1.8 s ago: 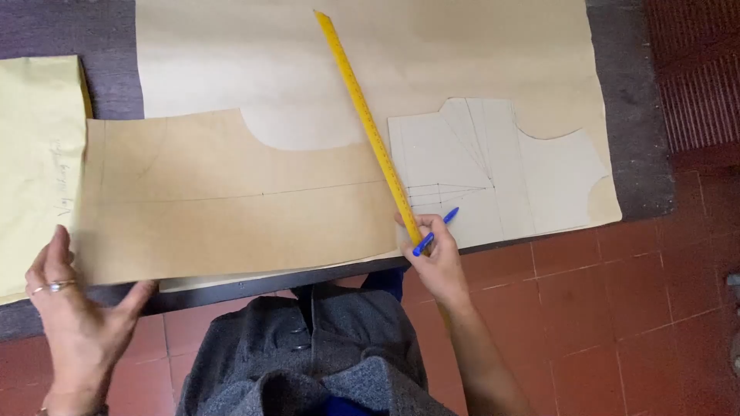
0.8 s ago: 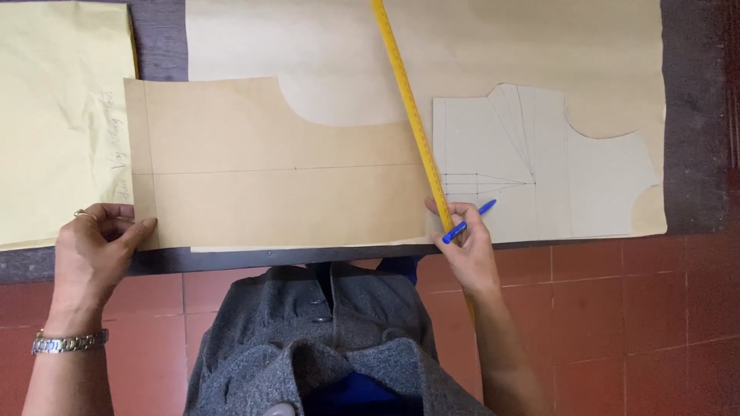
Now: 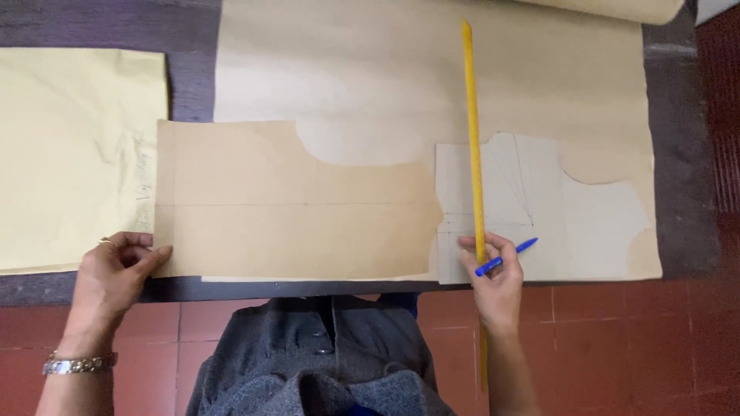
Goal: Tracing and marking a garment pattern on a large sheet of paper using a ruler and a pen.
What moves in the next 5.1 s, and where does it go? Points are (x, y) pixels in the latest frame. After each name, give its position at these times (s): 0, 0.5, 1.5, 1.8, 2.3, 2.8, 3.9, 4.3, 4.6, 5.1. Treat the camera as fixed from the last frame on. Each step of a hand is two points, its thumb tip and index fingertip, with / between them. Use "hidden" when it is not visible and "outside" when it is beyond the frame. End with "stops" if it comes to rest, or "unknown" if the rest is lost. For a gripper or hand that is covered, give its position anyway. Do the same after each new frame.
yellow ruler: (478, 191) (462, 190) (468, 194) (469, 196) (470, 203) (466, 207) (437, 198) (284, 217) (137, 235) (92, 316)
blue pen: (506, 257) (496, 256) (505, 258) (506, 260) (505, 264) (501, 270) (484, 267) (387, 268) (346, 279) (444, 225)
tan paper pattern piece: (295, 207) (300, 205) (290, 195) (283, 189) (273, 183) stops
left hand: (165, 249)/(155, 247) (171, 245)/(160, 247) (155, 233)/(148, 233) (147, 226)/(140, 228) (386, 298)/(394, 279) (595, 344)/(593, 338) (400, 308)/(411, 304) (272, 269)/(284, 252) (206, 262)/(232, 260) (37, 283)/(45, 262)
right hand: (464, 253)/(479, 238) (453, 256)/(469, 236) (459, 257)/(477, 235) (460, 256)/(478, 235) (461, 262)/(479, 240) (457, 267)/(476, 245) (434, 271)/(454, 245) (338, 301)/(348, 261) (306, 314)/(305, 276) (475, 222)/(426, 208)

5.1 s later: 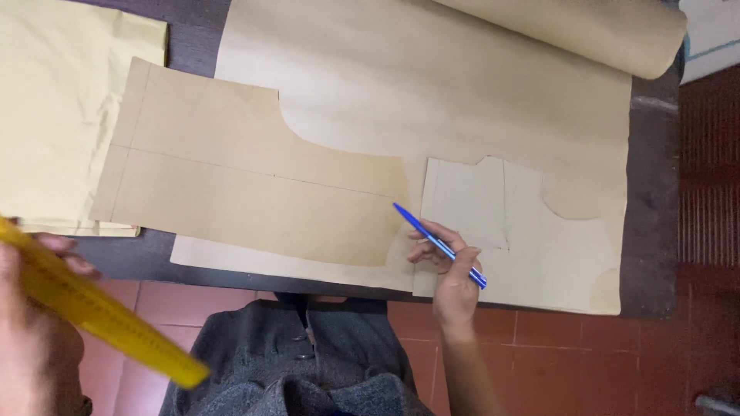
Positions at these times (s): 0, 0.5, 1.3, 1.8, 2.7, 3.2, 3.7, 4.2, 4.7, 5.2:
yellow ruler: (64, 291) (158, 267) (291, 355) (322, 351) (325, 348) (326, 349) (328, 345) stops
blue pen: (439, 245) (494, 168) (420, 142) (416, 152) stops
left hand: (10, 250)/(20, 228) (185, 279)/(196, 291) (292, 339)/(294, 340) (330, 326)/(321, 337) (334, 320)/(331, 338) (335, 317)/(328, 333) (336, 313)/(329, 330) stops
right hand: (470, 246)/(423, 226) (477, 171)/(468, 165) (400, 173)/(404, 147) (395, 187)/(402, 157) (393, 189)/(399, 160) (394, 186)/(400, 158) stops

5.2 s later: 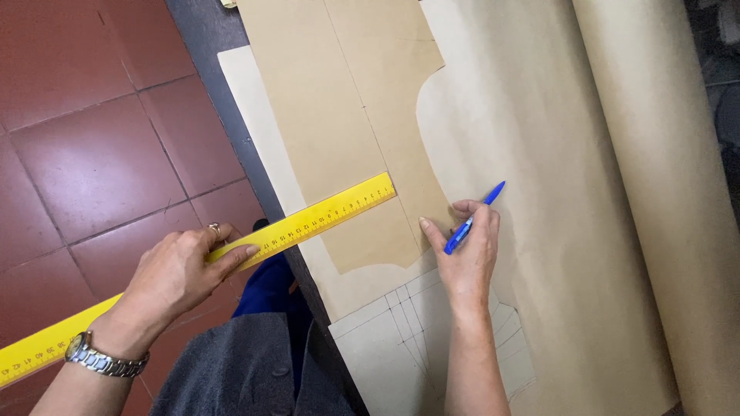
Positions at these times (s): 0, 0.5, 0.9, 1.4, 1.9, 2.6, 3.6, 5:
yellow ruler: (215, 258) (215, 258) (215, 258) (212, 259) (214, 260) (234, 324) (227, 332) (221, 340)
blue pen: (474, 217) (474, 218) (474, 218) (474, 217) (475, 218) (521, 248) (484, 292) (485, 298)
left hand: (252, 248)/(235, 255) (251, 249)/(239, 252) (252, 249)/(238, 254) (252, 247)/(236, 253) (250, 251)/(246, 249) (276, 314)/(277, 304) (267, 322)/(261, 310) (261, 330)/(253, 320)
right hand: (423, 222)/(457, 209) (422, 222)/(456, 209) (422, 223)/(456, 210) (422, 221)/(456, 209) (422, 223)/(458, 208) (512, 239)/(508, 223) (463, 278)/(459, 267) (450, 281)/(456, 271)

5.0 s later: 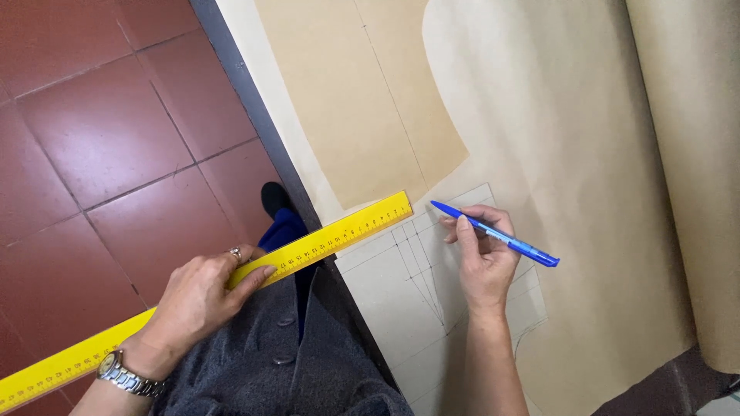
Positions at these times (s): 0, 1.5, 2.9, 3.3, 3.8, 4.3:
yellow ruler: (231, 282) (233, 281) (229, 279) (132, 111) outside outside
blue pen: (495, 233) (477, 236) (505, 233) (489, 240) (355, 219) (295, 229)
left hand: (270, 272)/(262, 264) (267, 273)/(258, 265) (265, 267)/(262, 259) (164, 107)/(141, 111) outside outside
right hand: (458, 218)/(464, 209) (444, 226)/(444, 217) (483, 213)/(474, 201) (480, 217)/(468, 207) (343, 190)/(346, 170) (295, 202)/(310, 182)

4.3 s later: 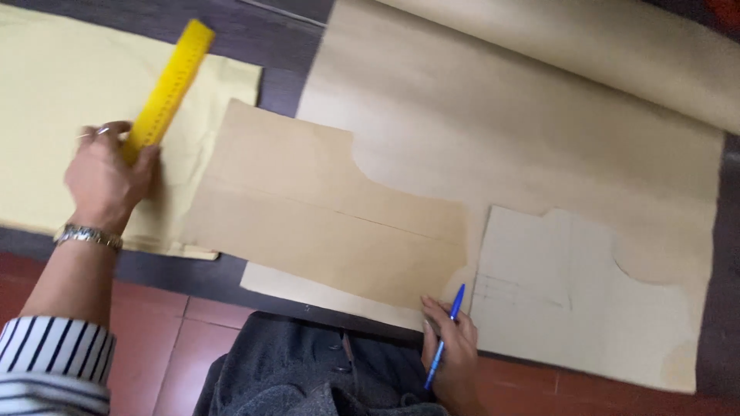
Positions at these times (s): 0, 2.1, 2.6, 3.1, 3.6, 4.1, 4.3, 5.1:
yellow ruler: (141, 141) hidden hidden hidden hidden (134, 188) stops
blue pen: (445, 336) (478, 319) (477, 319) (477, 312) stops
tan paper pattern piece: (330, 214) (314, 243) (313, 242) (305, 232) (310, 230) (320, 232) (325, 235) (339, 239)
right hand: (428, 323)/(425, 307) (460, 303)/(458, 291) (460, 302)/(458, 292) (452, 296)/(458, 294) (442, 297)/(459, 293) stops

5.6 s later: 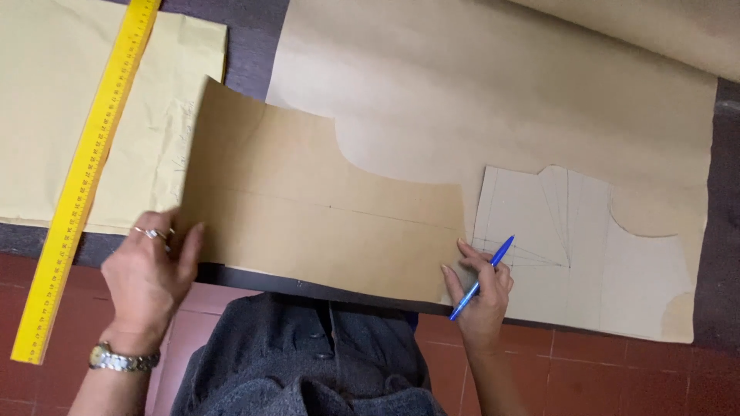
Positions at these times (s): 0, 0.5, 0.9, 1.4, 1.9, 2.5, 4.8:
left hand: (202, 228)/(180, 215) (190, 222)/(167, 196) (187, 222)/(166, 196) (184, 220)/(165, 194) (140, 188)/(116, 172) (189, 186)/(177, 180) (62, 159)/(37, 148)

